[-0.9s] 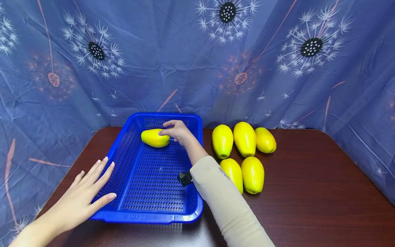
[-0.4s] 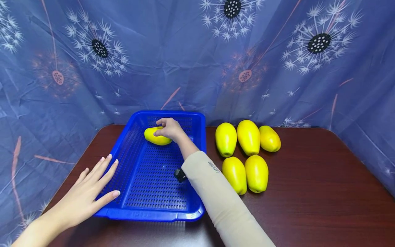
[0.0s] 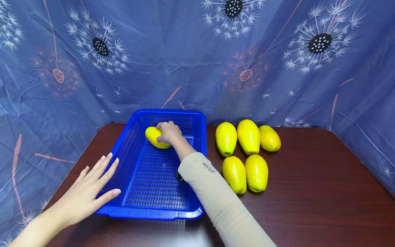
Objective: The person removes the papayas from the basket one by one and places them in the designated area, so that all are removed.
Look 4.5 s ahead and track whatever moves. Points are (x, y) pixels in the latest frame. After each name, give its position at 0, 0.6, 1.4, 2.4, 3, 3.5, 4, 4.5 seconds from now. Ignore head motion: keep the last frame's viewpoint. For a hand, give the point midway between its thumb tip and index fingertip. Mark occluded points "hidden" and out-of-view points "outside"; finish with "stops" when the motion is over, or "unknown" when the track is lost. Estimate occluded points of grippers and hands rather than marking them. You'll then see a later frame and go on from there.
yellow papaya: (158, 138) (155, 143) (146, 138) (146, 126) (150, 123) (159, 119) (177, 119) (198, 119)
right hand: (159, 134) (156, 141) (149, 134) (152, 123) (156, 119) (167, 116) (186, 114) (209, 115)

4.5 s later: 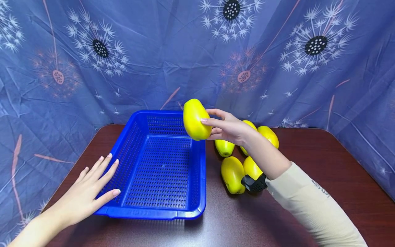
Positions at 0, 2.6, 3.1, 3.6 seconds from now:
yellow papaya: (197, 119) (284, 169) (280, 174) hidden
right hand: (208, 116) (297, 168) (289, 172) unknown

